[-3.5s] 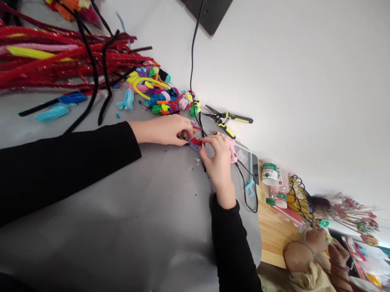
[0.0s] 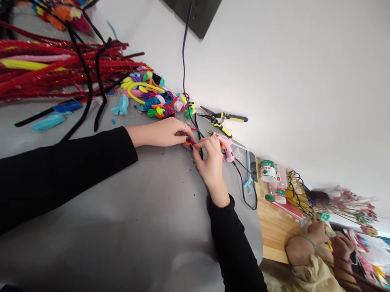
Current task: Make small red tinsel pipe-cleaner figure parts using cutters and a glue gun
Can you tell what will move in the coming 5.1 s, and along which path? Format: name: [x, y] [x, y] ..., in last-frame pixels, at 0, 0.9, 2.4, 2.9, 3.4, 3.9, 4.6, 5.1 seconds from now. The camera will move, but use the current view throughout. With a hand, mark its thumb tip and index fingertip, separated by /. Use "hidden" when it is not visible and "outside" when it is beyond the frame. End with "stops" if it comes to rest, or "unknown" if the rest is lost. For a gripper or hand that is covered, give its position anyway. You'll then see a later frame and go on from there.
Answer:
small red and purple pipe-cleaner figure part: [188, 144] [189, 145] [188, 146] [188, 147] [190, 145] [188, 148] [194, 130] [192, 129]
short orange pipe-cleaner piece: [190, 143] [191, 142] [191, 144] [190, 146] [194, 149] [193, 153] [200, 125] [197, 120]
yellow and black cutters: [219, 119] [219, 119] [219, 119] [219, 119] [219, 119] [219, 119] [223, 120] [333, 118]
left hand: [185, 138]/[192, 142] [184, 139]/[188, 142] [185, 138]/[188, 144] [185, 139]/[186, 144] [189, 147]/[192, 141] [189, 152]/[194, 146] [193, 128]/[194, 126] [190, 123]/[191, 123]
right hand: [197, 147]/[195, 151] [196, 146]/[191, 142] [196, 146]/[192, 150] [194, 146]/[191, 150] [211, 144]/[206, 137] [234, 145]/[236, 140] [230, 124]/[225, 121] [301, 151]/[284, 145]

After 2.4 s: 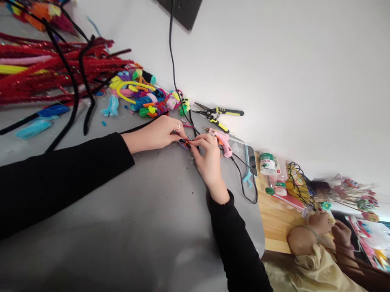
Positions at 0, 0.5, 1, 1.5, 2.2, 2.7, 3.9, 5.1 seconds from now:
small red and purple pipe-cleaner figure part: [185, 144] [185, 145] [186, 143] [184, 146] [189, 127] [187, 126] [196, 130] [197, 132]
short orange pipe-cleaner piece: [186, 142] [186, 144] [189, 147] [187, 151] [193, 125] [189, 122] [199, 129] [201, 130]
yellow and black cutters: [215, 114] [215, 114] [215, 114] [215, 114] [219, 115] [331, 103] [202, 167] [207, 172]
left hand: [181, 136]/[184, 141] [181, 137]/[182, 142] [185, 145]/[188, 139] [185, 150]/[191, 144] [187, 125]/[188, 123] [184, 120]/[185, 120] [198, 126]/[194, 128] [199, 125]/[193, 129]
right hand: [192, 143]/[188, 148] [191, 144]/[187, 148] [207, 140]/[202, 134] [231, 140]/[233, 135] [226, 119]/[222, 116] [298, 142]/[281, 137] [191, 183]/[200, 167] [199, 194]/[206, 174]

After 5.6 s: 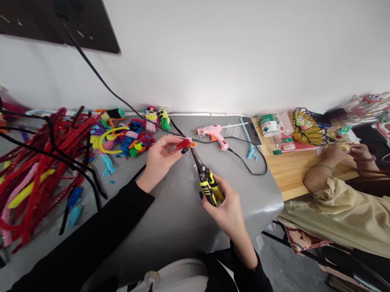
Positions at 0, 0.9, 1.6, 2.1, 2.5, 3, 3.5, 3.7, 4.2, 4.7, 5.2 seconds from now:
yellow and black cutters: [207, 180] [207, 181] [207, 184] [207, 183] [208, 183] [208, 180] [210, 180] [210, 180] [210, 181] [212, 180] [217, 186]
right hand: [205, 197]/[206, 177] [207, 197]/[205, 177] [202, 200]/[202, 178] [205, 198]/[201, 180] [204, 199]/[203, 177] [207, 197]/[207, 174] [210, 196]/[211, 174] [211, 195]/[210, 175] [207, 197]/[208, 174] [209, 197]/[209, 176] [224, 197]/[204, 207]

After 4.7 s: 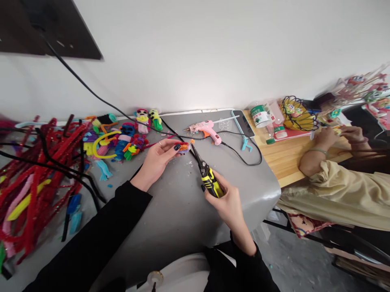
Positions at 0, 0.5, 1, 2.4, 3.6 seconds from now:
small red and purple pipe-cleaner figure part: [182, 148] [174, 139] [178, 144] [181, 150] [184, 148]
short orange pipe-cleaner piece: [183, 147] [178, 140] [180, 149] hidden hidden
yellow and black cutters: [207, 174] [210, 177] [220, 168] [222, 165] [222, 165]
left hand: [182, 146]/[179, 144] [175, 141]/[169, 137] [180, 149]/[176, 142] [178, 147]/[175, 146] [185, 153]/[185, 145]
right hand: [206, 191]/[205, 171] [219, 188]/[202, 200] [221, 180]/[227, 161] [184, 151]/[183, 150] [186, 147]/[187, 143]

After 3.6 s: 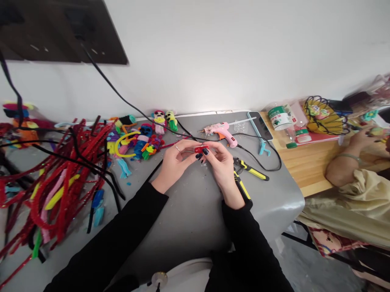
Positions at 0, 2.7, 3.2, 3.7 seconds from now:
tangled bunch of mostly red and black pipe cleaners: [61, 180] [2, 201] [13, 198] [13, 198]
right hand: [203, 149]/[203, 144] [71, 95]/[66, 102] [56, 76]/[46, 77] [86, 55]/[80, 59]

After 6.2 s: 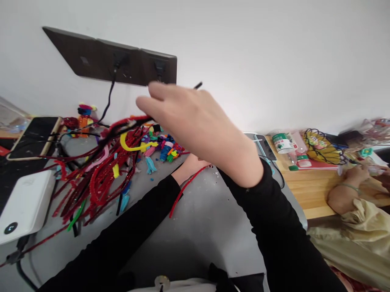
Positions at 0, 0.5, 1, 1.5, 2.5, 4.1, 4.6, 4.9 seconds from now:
small red and purple pipe-cleaner figure part: hidden [213, 160] [209, 153] [203, 144] [194, 134] [195, 138] stops
short orange pipe-cleaner piece: hidden [215, 160] [209, 153] [201, 144] [193, 131] [193, 136] stops
long red tinsel pipe cleaner: [186, 183] [186, 183] [186, 183] [187, 168] [212, 152] [219, 172] stops
tangled bunch of mostly red and black pipe cleaners: [101, 170] [91, 177] [96, 172] stops
right hand: [171, 104]/[159, 124] [74, 124]/[84, 140] [190, 168]/[182, 170] [177, 189]/[176, 184] [209, 144]/[203, 142] unknown

